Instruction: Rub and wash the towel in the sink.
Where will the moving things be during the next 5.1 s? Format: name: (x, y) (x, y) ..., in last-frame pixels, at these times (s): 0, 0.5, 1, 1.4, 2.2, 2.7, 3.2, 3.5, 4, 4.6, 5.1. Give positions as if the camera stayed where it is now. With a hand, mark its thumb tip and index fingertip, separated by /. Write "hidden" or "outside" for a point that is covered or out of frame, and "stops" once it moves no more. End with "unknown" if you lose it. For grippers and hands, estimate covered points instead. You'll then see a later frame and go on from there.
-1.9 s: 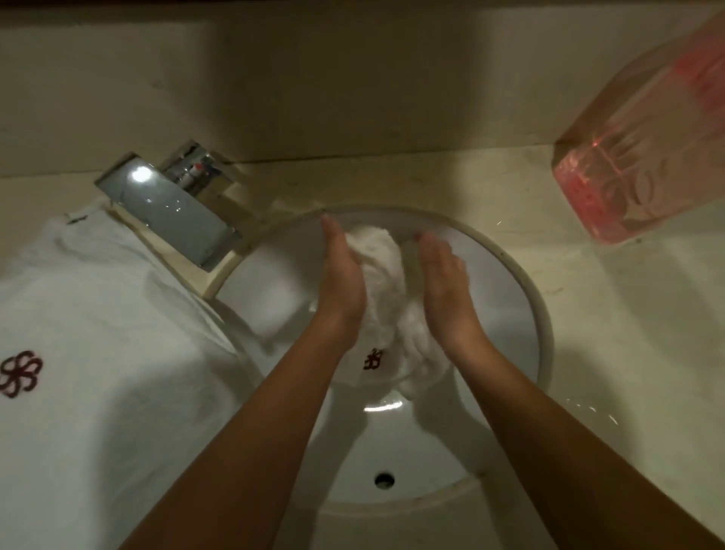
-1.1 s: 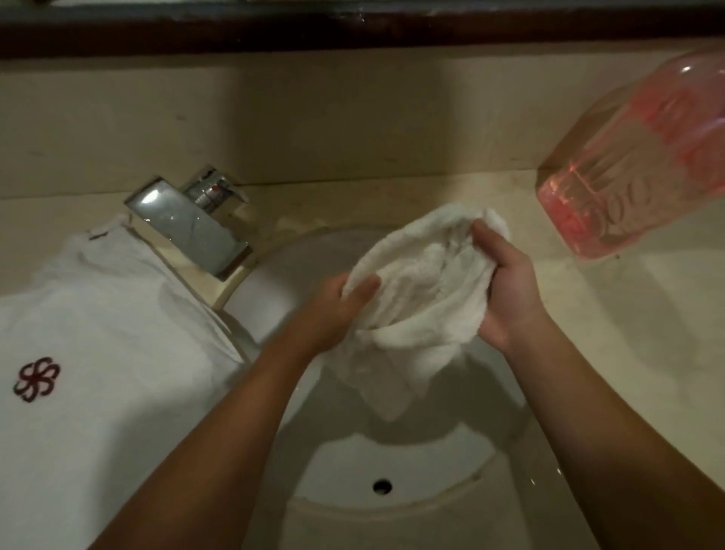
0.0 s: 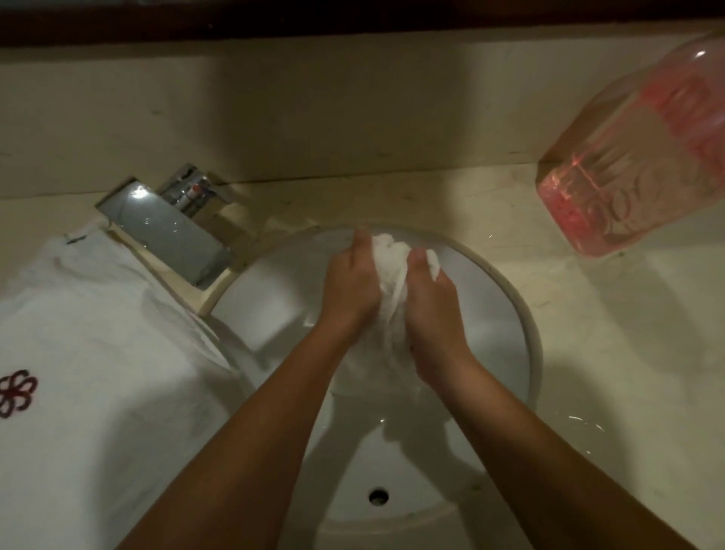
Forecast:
wet white towel with red flower emblem: (389, 308) (388, 326) (390, 316) (382, 305) (393, 295) (380, 315) (383, 333) (384, 328) (384, 310) (377, 333) (381, 325)
left hand: (363, 228)/(394, 261) (343, 243)/(376, 271) (336, 264)/(356, 291) (338, 216)/(360, 249) (365, 223)/(403, 256) (314, 238)/(376, 272) (377, 291)/(364, 301) (307, 273)/(309, 278) (362, 265)/(374, 270) (339, 262)/(355, 283) (377, 303)/(365, 312)
right hand: (418, 252)/(390, 261) (393, 282)/(406, 276) (418, 270)/(412, 257) (401, 254)/(400, 249) (412, 221)/(393, 235) (427, 245)/(421, 246) (402, 286)/(400, 291) (451, 279)/(451, 268) (403, 283)/(406, 267) (392, 288)/(386, 282) (395, 315)/(400, 305)

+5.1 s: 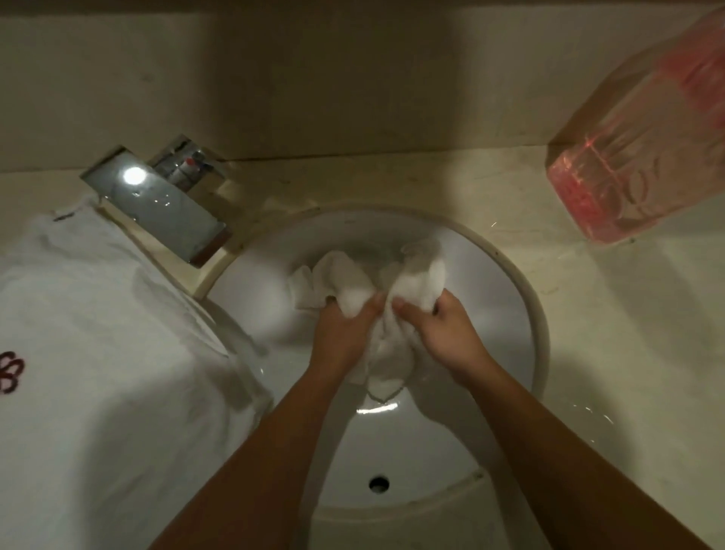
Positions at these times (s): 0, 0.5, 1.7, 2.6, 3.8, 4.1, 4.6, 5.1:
wet white towel with red flower emblem: (383, 312) (386, 299) (382, 347) (383, 310) (383, 286) (380, 295) (408, 279) (396, 277)
left hand: (379, 288)/(366, 298) (354, 254)/(368, 287) (332, 272)/(318, 314) (342, 262)/(343, 265) (352, 233)/(373, 239) (326, 218)/(371, 228) (322, 212)/(363, 241) (334, 190)/(364, 255)
right hand: (398, 301)/(403, 291) (411, 262)/(423, 268) (405, 284)/(432, 307) (444, 253)/(453, 249) (408, 223)/(396, 233) (402, 226)/(388, 246) (456, 202)/(418, 212) (444, 211)/(435, 220)

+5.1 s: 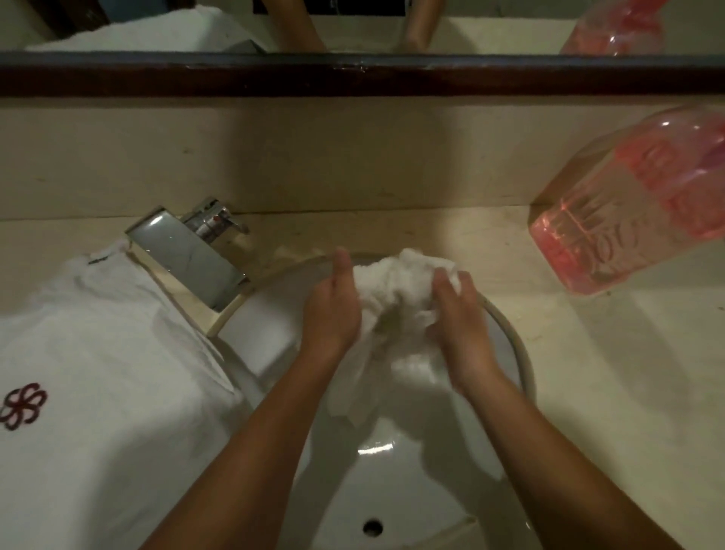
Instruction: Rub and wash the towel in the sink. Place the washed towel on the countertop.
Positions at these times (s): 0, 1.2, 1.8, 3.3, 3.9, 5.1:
wet white towel with red flower emblem: (391, 323) (382, 323) (389, 345) (599, 334) (555, 353) (555, 353)
left hand: (338, 245)/(364, 301) (351, 245)/(385, 279) (351, 335)/(340, 327) (645, 225)/(657, 255) (491, 295)/(489, 315) outside
right hand: (435, 265)/(428, 271) (410, 273)/(405, 271) (405, 301)/(379, 308) outside/(717, 273) (571, 278)/(559, 260) (47, 368)/(51, 342)

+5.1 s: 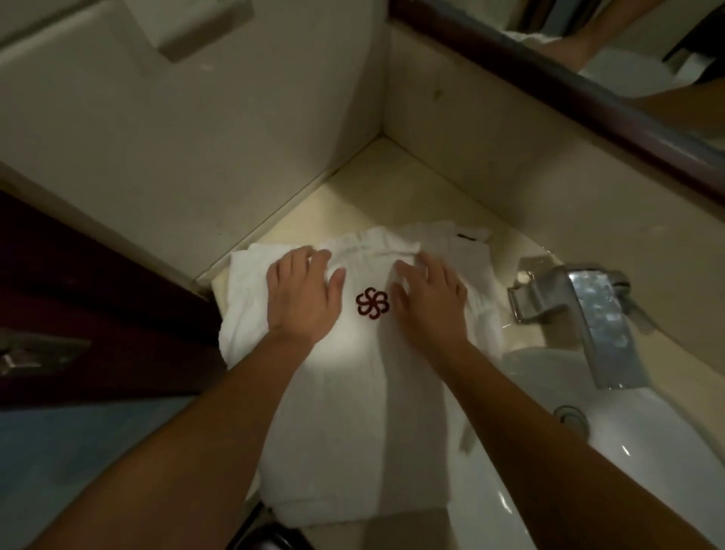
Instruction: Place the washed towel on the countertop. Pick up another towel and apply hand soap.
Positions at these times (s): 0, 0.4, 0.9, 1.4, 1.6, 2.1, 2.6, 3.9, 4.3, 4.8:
white towel with red flower emblem: (360, 374) (360, 374) (360, 374) (364, 367) (377, 373) (707, 503) outside outside outside outside
left hand: (337, 270)/(323, 259) (370, 375)/(353, 339) (380, 488)/(376, 443) (400, 466)/(370, 438) (456, 405)/(424, 387) unknown
right hand: (395, 288)/(399, 268) (402, 380)/(402, 351) (411, 491)/(410, 475) (410, 422)/(407, 425) (473, 436)/(467, 405) outside outside outside outside outside

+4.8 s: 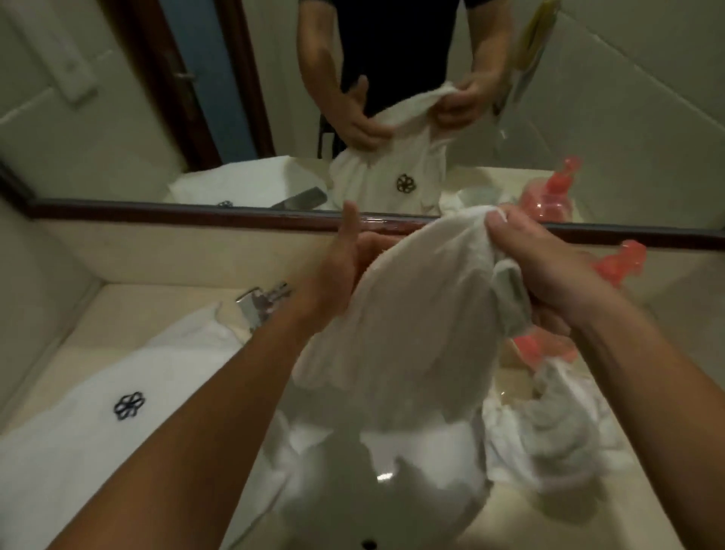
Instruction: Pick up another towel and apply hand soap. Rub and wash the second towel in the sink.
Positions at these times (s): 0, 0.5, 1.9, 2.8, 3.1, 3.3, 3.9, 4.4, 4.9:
white towel with red flower emblem: (419, 329) (385, 319) (381, 401) (389, 367) (399, 339) (406, 343) (416, 337) (417, 358) (418, 358)
left hand: (348, 203)/(418, 257) (299, 256)/(331, 286) (352, 333)/(360, 357) (363, 338)/(366, 337) (374, 295)/(394, 307) (372, 296)/(385, 305) (398, 289)/(420, 310) (376, 270)/(400, 296) (368, 276)/(387, 311)
right hand: (480, 218)/(464, 229) (415, 233)/(406, 258) (410, 389)/(411, 378) (439, 345)/(433, 334) (435, 300)/(423, 303) (433, 306)/(438, 304) (436, 299)/(419, 308) (450, 300)/(429, 312) (466, 268)/(437, 279)

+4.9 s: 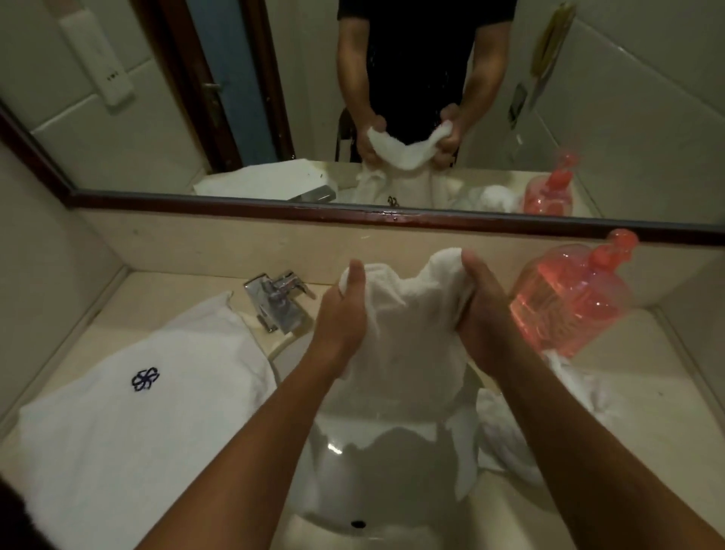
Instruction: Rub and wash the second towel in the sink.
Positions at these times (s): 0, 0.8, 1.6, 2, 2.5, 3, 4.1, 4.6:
white towel with red flower emblem: (406, 338) (388, 356) (420, 351) (416, 346) (401, 346) (395, 336) (408, 311) (395, 294)
left hand: (357, 257)/(376, 291) (363, 262)/(397, 297) (384, 292)/(391, 288) (350, 265)/(374, 279) (383, 255)/(406, 274) (361, 231)/(387, 263) (393, 288)/(393, 280) (380, 263)/(384, 266)
right hand: (450, 250)/(427, 265) (409, 307)/(389, 319) (449, 271)/(425, 267) (482, 274)/(472, 265) (420, 260)/(412, 264) (431, 298)/(405, 300) (433, 254)/(420, 265) (415, 268)/(390, 271)

